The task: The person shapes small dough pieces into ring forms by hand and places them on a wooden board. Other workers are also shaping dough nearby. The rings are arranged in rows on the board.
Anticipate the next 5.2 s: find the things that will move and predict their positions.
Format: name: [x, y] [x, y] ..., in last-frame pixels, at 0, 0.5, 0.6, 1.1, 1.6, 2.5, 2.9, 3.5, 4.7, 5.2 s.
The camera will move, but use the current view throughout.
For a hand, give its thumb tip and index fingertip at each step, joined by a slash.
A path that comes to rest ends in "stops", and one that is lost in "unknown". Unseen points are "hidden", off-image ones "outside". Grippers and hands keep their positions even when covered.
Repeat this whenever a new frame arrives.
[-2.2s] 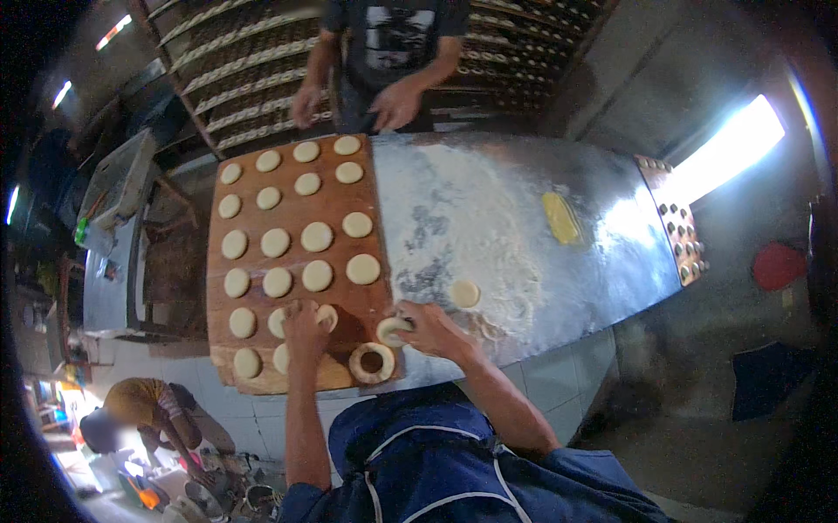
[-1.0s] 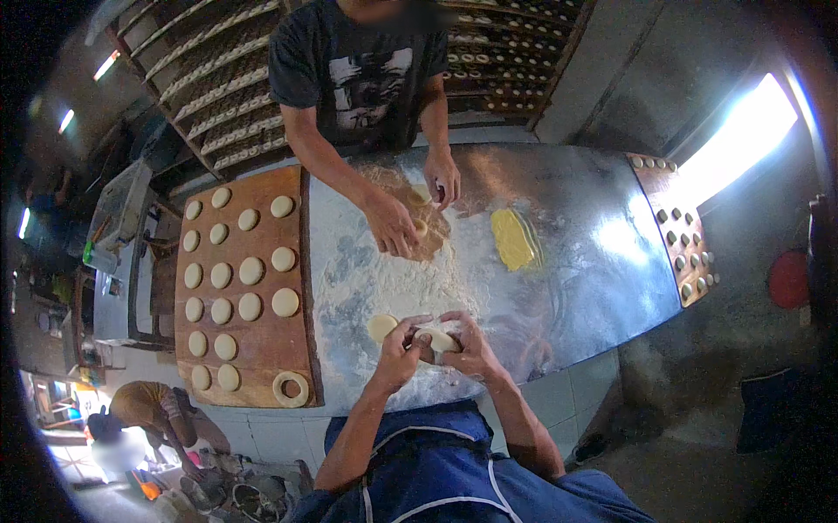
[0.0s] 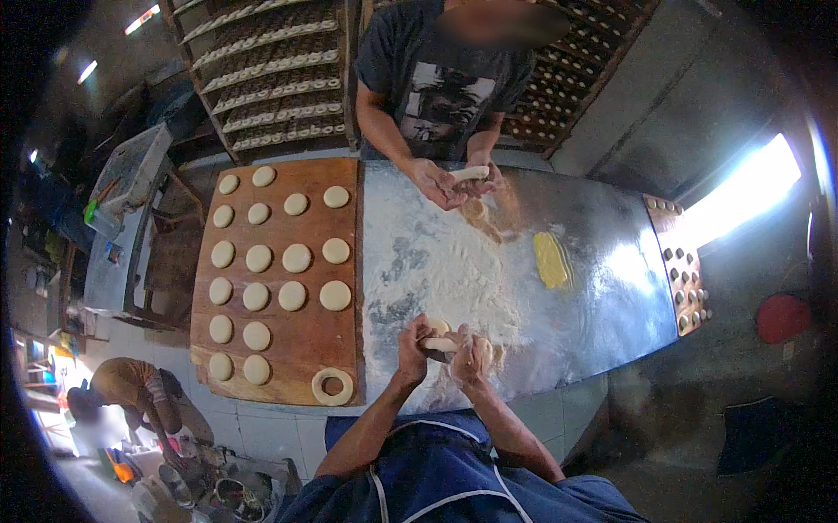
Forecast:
pale dough piece: [440, 344] [392, 351] [391, 353] [355, 370] [334, 343] stops
pale dough piece: [335, 295] [335, 295] [335, 295] [335, 295] [335, 295] [477, 311] [485, 312] [484, 326] [439, 339] [401, 344]
pale dough piece: [292, 295] [292, 295] [292, 295] [292, 295] [292, 295] [392, 298] [458, 303] stops
left hand: [419, 319]/[428, 332] [368, 326]/[379, 338] [377, 340]/[375, 346] [348, 353]/[354, 356] [326, 330]/[321, 324] [399, 301]/[388, 282] [479, 318]/[477, 312] [487, 336]/[479, 311] [429, 323]/[429, 329] [396, 325]/[386, 332]
right hand: [451, 331]/[444, 334] [405, 360]/[407, 342] [397, 361]/[394, 353] [354, 376]/[359, 366] [357, 343]/[373, 312] [484, 313]/[487, 306] [487, 322]/[499, 309] [502, 304]/[488, 307] [438, 355]/[437, 333] [409, 356]/[404, 338]

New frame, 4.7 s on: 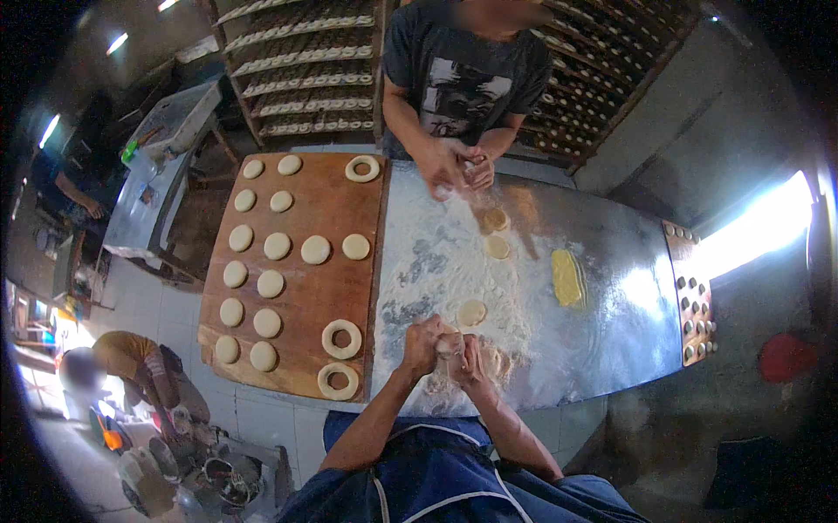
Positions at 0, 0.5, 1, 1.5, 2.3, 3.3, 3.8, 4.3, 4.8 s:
pale dough piece: [449, 345] [412, 346] [363, 335] [346, 294] stops
pale dough piece: [267, 322] [267, 322] [267, 322] [267, 322] [335, 331] [503, 326] [487, 339] [432, 345] [382, 357]
pale dough piece: [263, 356] [263, 356] [263, 356] [263, 356] [298, 356] [446, 298] stops
left hand: [441, 328]/[441, 334] [409, 327]/[397, 333] [355, 314]/[352, 321] [340, 288]/[334, 275] [314, 357]/[302, 338] [500, 328]/[497, 315] [470, 332]/[470, 316] [395, 329]/[413, 335] [370, 341]/[367, 347]
right hand: [446, 361]/[448, 338] [417, 359]/[414, 340] [370, 332]/[364, 334] [367, 309]/[385, 280] [340, 342]/[343, 323] [500, 336]/[518, 314] [503, 326]/[479, 337] [447, 357]/[447, 328] [390, 365]/[386, 345]

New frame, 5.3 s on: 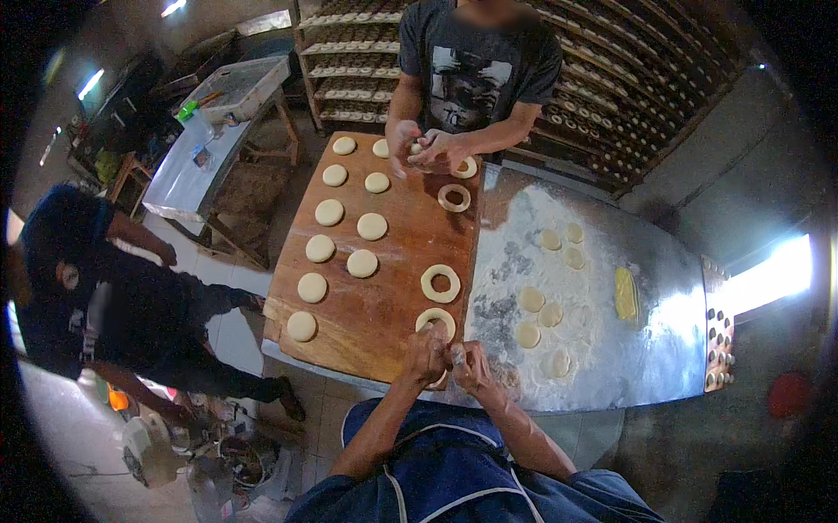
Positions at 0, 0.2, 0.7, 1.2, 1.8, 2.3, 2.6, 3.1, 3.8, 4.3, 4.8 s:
pale dough piece: [453, 354] [431, 363] [381, 358] stops
pale dough piece: [361, 263] [361, 263] [361, 263] [470, 297] [571, 326] [572, 330] [570, 335] [533, 341] [486, 340] [444, 339] [415, 343]
pale dough piece: [301, 326] [301, 326] [301, 326] [294, 322] [516, 297] [564, 282] stops
left hand: [446, 338]/[443, 345] [409, 343]/[417, 353] [373, 349]/[366, 341] [303, 336]/[294, 323] [522, 303]/[516, 287] [562, 336]/[562, 328] [561, 330]/[559, 320] [532, 321]/[527, 317] [470, 311]/[478, 324] [427, 323]/[429, 332] [416, 327]/[407, 327]
right hand: [451, 362]/[451, 349] [424, 363]/[424, 357] [412, 363]/[423, 323] [354, 263]/[354, 255] [564, 330]/[567, 324] [571, 340]/[581, 329] [563, 353]/[569, 328] [528, 343]/[524, 337] [491, 353]/[491, 331] [445, 345]/[446, 337] [421, 355]/[421, 335]

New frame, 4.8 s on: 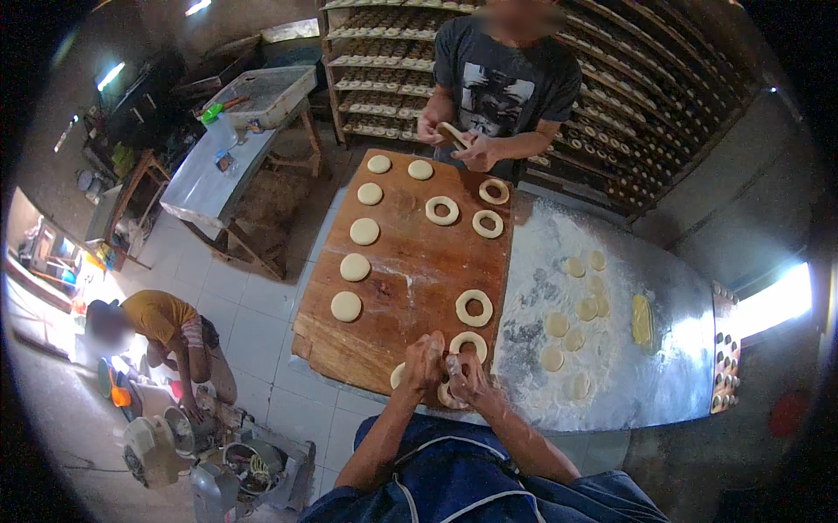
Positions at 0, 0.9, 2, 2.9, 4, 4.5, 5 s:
pale dough piece: [557, 324] [557, 324] [562, 354] [551, 369] [419, 399] [365, 363] [362, 365]
pale dough piece: [446, 365] [419, 339] stops
pale dough piece: [346, 306] [346, 306] [346, 306] [346, 306] [346, 306] [342, 305] [359, 330]
left hand: [450, 350]/[440, 349] [397, 319]/[394, 316] [562, 355]/[556, 345] [551, 356]/[544, 354] [393, 394]/[400, 396] [356, 352]/[344, 347] [349, 363]/[339, 356]
right hand: [450, 376]/[451, 357] [456, 357]/[472, 325] [572, 364]/[583, 338] [556, 380]/[558, 364] [410, 405]/[407, 401] [351, 318]/[349, 297] [366, 341]/[363, 314]

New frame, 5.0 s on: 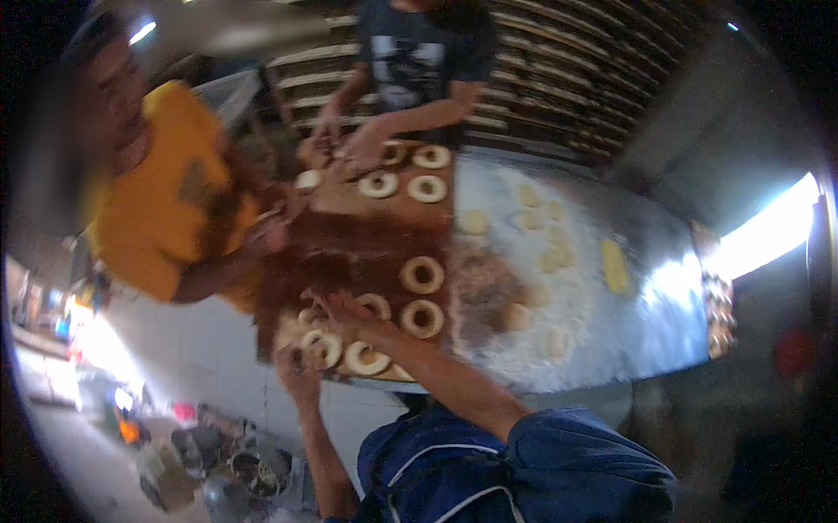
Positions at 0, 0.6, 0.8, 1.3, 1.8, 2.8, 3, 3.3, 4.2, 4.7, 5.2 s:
pale dough piece: [312, 315] [567, 308] [564, 313] [575, 327] [564, 336] [507, 344] [484, 330] [426, 315] [374, 270] stops
pale dough piece: [516, 316] [516, 316] [516, 316] [516, 316] [516, 316] [516, 316] [516, 316] [516, 316] [517, 315] [538, 304] [576, 324]
left hand: [309, 349]/[298, 343] [499, 333]/[496, 323] [559, 323]/[549, 313] [566, 326]/[561, 313] [557, 329]/[547, 321] [495, 330]/[498, 334] [461, 321]/[466, 327] [399, 303]/[414, 302] [381, 270]/[368, 257] [530, 310]/[522, 307] [562, 329]/[557, 308]
right hand: [321, 324]/[315, 299] [564, 309]/[571, 302] [562, 320]/[570, 311] [570, 338]/[572, 311] [559, 322]/[543, 327] [507, 350]/[506, 337] [479, 347]/[475, 326] [430, 316]/[424, 311] [511, 319]/[524, 302] [538, 313]/[544, 299] [587, 318]/[569, 303]

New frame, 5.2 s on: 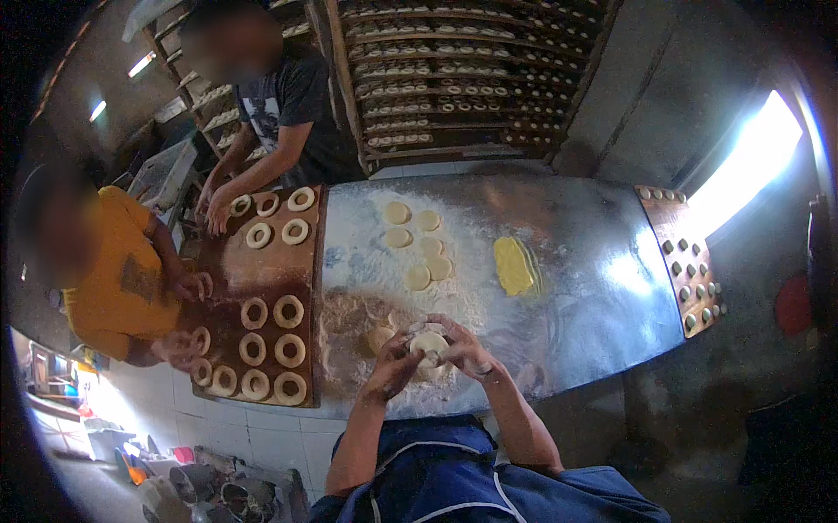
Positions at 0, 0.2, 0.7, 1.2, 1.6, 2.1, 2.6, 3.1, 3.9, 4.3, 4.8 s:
pale dough piece: [424, 365] [424, 365] [424, 365] [424, 365] [424, 365] [424, 365] hidden hidden [432, 356] [447, 357] [444, 359]
pale dough piece: [428, 345] [421, 347] [426, 358] [403, 364] [369, 364] [329, 354] [295, 276] [306, 267] [296, 263] stops
left hand: [423, 351]/[421, 328] [407, 351]/[404, 324] [414, 344]/[417, 342] [375, 343]/[392, 354] [360, 349]/[362, 355] [309, 336]/[323, 337] [282, 266]/[290, 276] [306, 259]/[296, 254] [429, 363]/[426, 357] [440, 354]/[443, 345] [422, 349]/[424, 344]
right hand: [444, 337]/[430, 321] [448, 317]/[430, 326] [433, 340]/[430, 354] [413, 354]/[410, 357] [388, 374]/[380, 351] [343, 359]/[344, 338] [312, 283]/[321, 263] [440, 345]/[452, 328] [437, 365]/[449, 343] [452, 362]/[445, 332] [454, 337]/[439, 354]

